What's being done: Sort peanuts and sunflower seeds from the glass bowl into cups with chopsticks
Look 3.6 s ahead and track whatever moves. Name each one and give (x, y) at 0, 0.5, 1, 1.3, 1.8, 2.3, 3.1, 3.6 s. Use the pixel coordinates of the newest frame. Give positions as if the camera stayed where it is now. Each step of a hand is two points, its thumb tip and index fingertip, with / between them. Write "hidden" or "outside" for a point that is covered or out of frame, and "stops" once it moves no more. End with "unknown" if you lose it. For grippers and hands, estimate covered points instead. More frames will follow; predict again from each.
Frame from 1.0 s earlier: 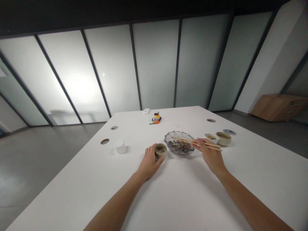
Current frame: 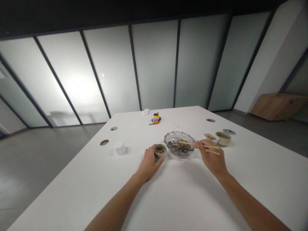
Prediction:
pair of wooden chopsticks: (199, 147) (197, 147) (198, 146) (201, 144) (191, 148) (189, 151) (196, 146) (198, 148)
right hand: (197, 142)/(195, 147) (194, 143)/(193, 147) (196, 142)/(194, 146) (203, 137)/(199, 141) (195, 142)/(191, 146) (191, 144)/(188, 150) (193, 145)/(190, 146) (193, 144)/(191, 146)

